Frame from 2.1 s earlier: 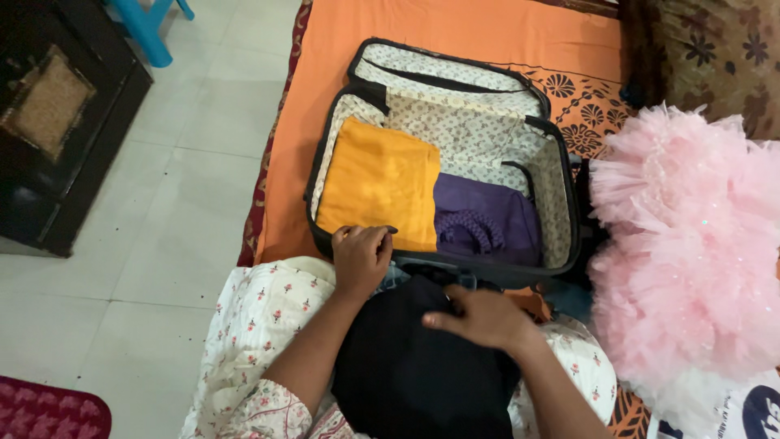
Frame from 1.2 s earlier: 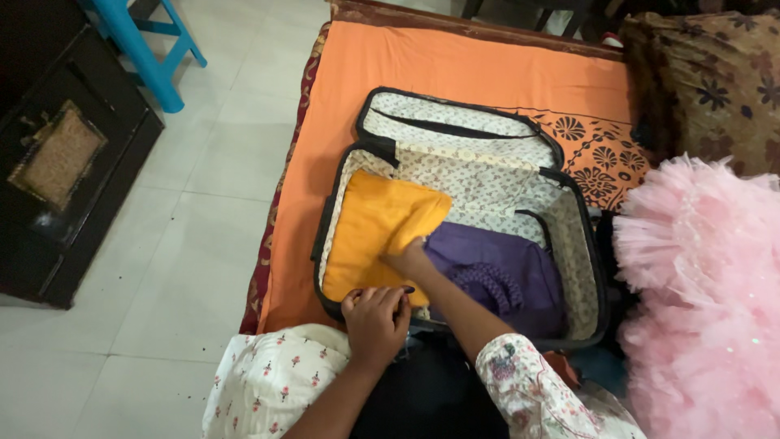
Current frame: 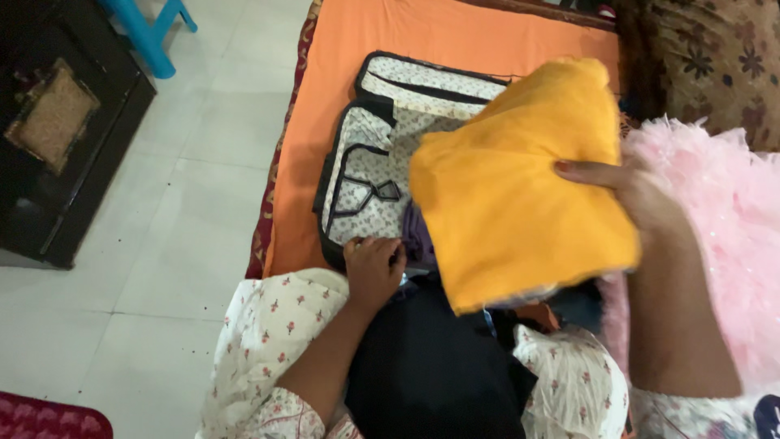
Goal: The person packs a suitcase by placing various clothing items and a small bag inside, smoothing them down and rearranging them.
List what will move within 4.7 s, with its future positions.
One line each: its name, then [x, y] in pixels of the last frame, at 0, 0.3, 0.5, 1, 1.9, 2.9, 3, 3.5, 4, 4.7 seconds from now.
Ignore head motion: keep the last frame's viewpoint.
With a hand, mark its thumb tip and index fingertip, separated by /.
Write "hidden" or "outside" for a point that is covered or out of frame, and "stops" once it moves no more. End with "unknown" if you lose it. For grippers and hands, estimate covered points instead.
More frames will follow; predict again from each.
folded mustard-yellow cloth: [522, 189] [492, 313] [430, 375] [436, 365] stops
purple handbag with braided handles: [417, 234] [417, 234] [417, 234] [417, 234] [472, 212] [469, 206] [469, 207] [468, 216] [468, 211] [471, 207]
pale yellow lace-trimmed cloth: hidden [389, 415] [302, 391] hidden hidden hidden hidden hidden hidden hidden
left hand: [402, 250]/[399, 243] [407, 264]/[405, 255] [400, 278]/[399, 273] [372, 180]/[369, 176] [423, 219]/[413, 212] [450, 231]/[444, 199] [438, 237]/[446, 209] [448, 272]/[460, 269] [472, 287]/[477, 265] [451, 282]/[468, 261]
right hand: [569, 177]/[564, 161] [594, 321]/[562, 262] [487, 370]/[466, 331] [553, 240]/[549, 213] [529, 217]/[541, 214] [510, 236]/[511, 208] [527, 236]/[511, 219] [500, 278]/[512, 252] [496, 288]/[510, 250] [492, 288]/[487, 271]

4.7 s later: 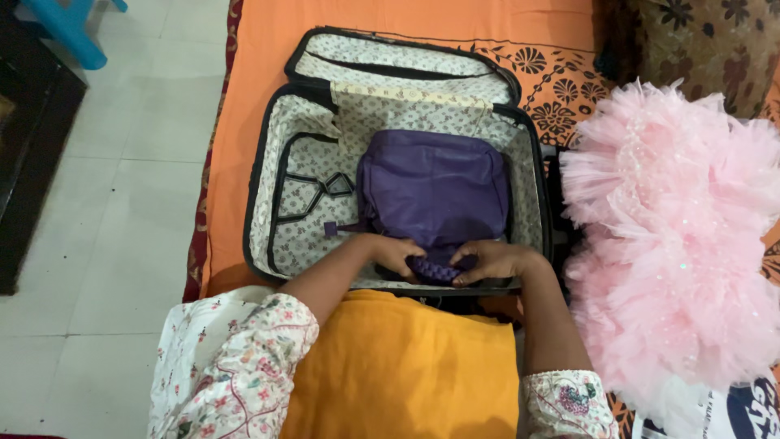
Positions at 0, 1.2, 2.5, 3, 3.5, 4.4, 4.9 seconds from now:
purple handbag with braided handles: [434, 195] [431, 201] [446, 205] [431, 210] [434, 195] [439, 202] [441, 216]
left hand: [416, 280]/[434, 254] [389, 192]/[357, 183] [389, 201]/[342, 189] [393, 214]/[368, 207] [390, 185]/[377, 179] [382, 193]/[360, 180] [443, 389]/[438, 332]
right hand: [456, 286]/[453, 265] [484, 210]/[492, 207] [513, 212]/[537, 207] [463, 288]/[467, 216] [465, 233]/[448, 202] [446, 263]/[445, 214] [513, 330]/[517, 308]

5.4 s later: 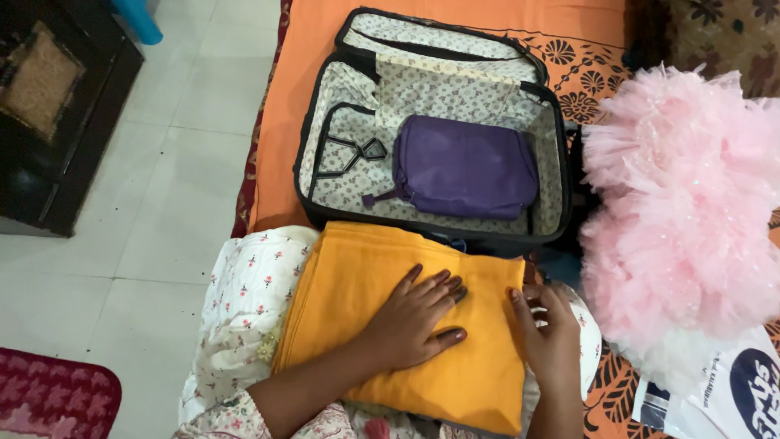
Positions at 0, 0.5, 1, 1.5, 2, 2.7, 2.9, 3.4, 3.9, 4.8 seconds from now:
folded mustard-yellow cloth: [407, 323] [405, 322] [410, 314] [411, 314] [414, 311] [427, 275] [444, 284] [478, 167] [375, 164] [369, 181]
left hand: [463, 337]/[459, 290] [405, 326]/[434, 295] [330, 248]/[333, 244] [333, 255]/[323, 220] [326, 374]/[370, 335] [325, 232]/[328, 216] [358, 278]/[361, 229] [349, 174]/[345, 154] [330, 194]/[326, 197] [350, 225]/[347, 226]
right hand: [511, 294]/[518, 295] [504, 407]/[502, 399] [540, 295]/[544, 284] [518, 296]/[531, 274] [467, 356]/[473, 308] [511, 347]/[515, 306] [539, 323]/[542, 298] [602, 111]/[615, 102] [379, 103]/[386, 96] [357, 183]/[356, 146]

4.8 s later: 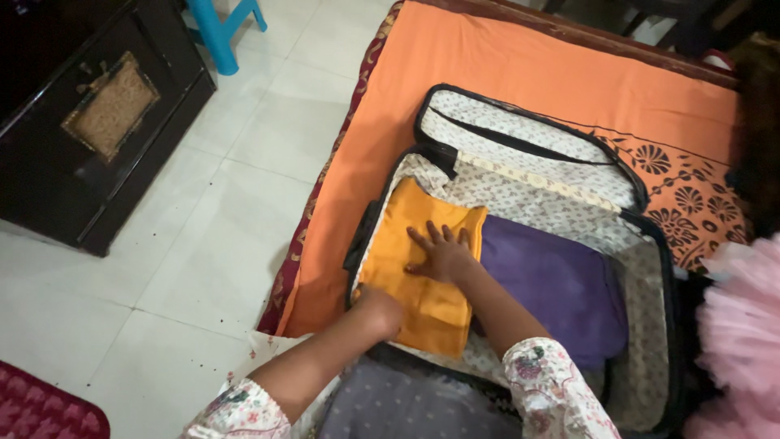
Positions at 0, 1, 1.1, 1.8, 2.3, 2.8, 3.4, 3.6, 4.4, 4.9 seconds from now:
folded mustard-yellow cloth: [420, 268] [479, 226] stops
folded grey dotted cloth: [414, 405] [414, 405] [414, 405] [420, 362] [433, 387] [660, 400] [552, 152] [480, 195] [422, 255] [411, 259]
left hand: [392, 322]/[387, 319] outside outside outside outside outside [459, 403]/[457, 360] stops
right hand: [407, 272]/[411, 228] [628, 437]/[616, 417] [610, 431]/[601, 413] outside/[640, 418] outside outside [651, 168]/[649, 126] [520, 214]/[521, 174] [442, 231]/[469, 217] [417, 278]/[401, 265]

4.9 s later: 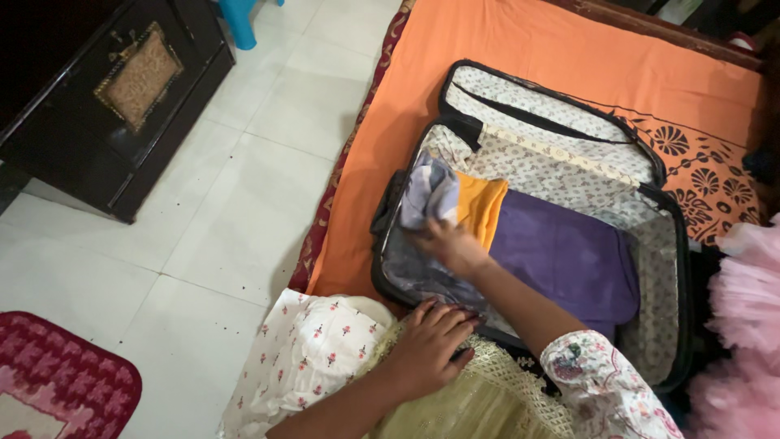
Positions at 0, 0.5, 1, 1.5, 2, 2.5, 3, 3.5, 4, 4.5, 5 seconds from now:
folded grey dotted cloth: [429, 232] [440, 224] [444, 217] [444, 221] [452, 234] [452, 234] [452, 234] [452, 234] [452, 234] [452, 234] hidden
pale yellow lace-trimmed cloth: [469, 402] [469, 402] [469, 402] [469, 402] [469, 402] [456, 419] [461, 424] outside [667, 382] [585, 183] [462, 218]
left hand: [472, 354]/[475, 321] [471, 352]/[473, 320] [472, 349]/[470, 318] [472, 349]/[471, 316] [475, 344]/[471, 307] [394, 393]/[386, 362] [400, 400]/[395, 371] outside outside/[497, 402] [458, 271]/[464, 219] [419, 268]/[407, 266]
right hand: [437, 246]/[421, 234] [431, 253]/[435, 215] [413, 275]/[400, 261] [419, 265]/[406, 248] [546, 393]/[533, 369] [530, 412]/[527, 385] [529, 416]/[528, 388] outside outside [695, 121]/[732, 140] [484, 156]/[491, 139]

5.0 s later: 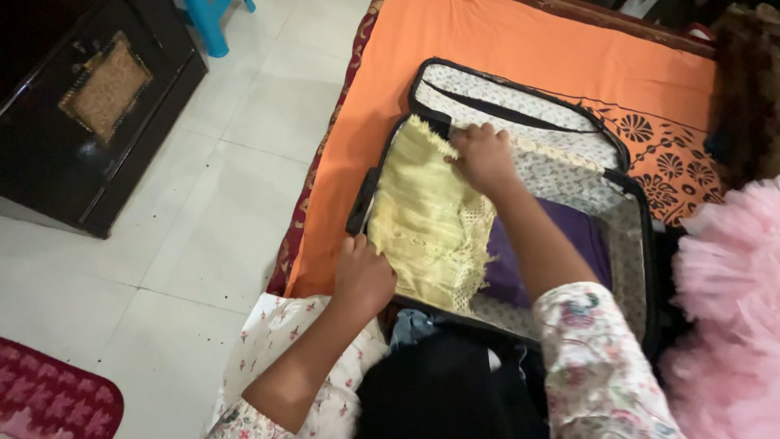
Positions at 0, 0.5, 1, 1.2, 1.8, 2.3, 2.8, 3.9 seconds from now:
pale yellow lace-trimmed cloth: [429, 219] [419, 231] [420, 234] [421, 231] [420, 227] [429, 237] stops
black garment: [445, 393] [445, 393] [445, 393] [445, 393] [445, 393] [445, 393] [431, 402] [435, 415]
left hand: [388, 271]/[376, 270] [425, 304]/[416, 295] [416, 308]/[414, 294] [415, 309]/[413, 293] [416, 299]/[414, 291] [420, 349]/[420, 335] [407, 379]/[384, 364] outside/[440, 413]
right hand: [446, 159]/[453, 142] [408, 190]/[424, 155] [393, 215]/[404, 180] [376, 220]/[385, 181] [399, 252]/[398, 213] [492, 299]/[489, 274] [522, 430]/[527, 402] [514, 422]/[514, 397]

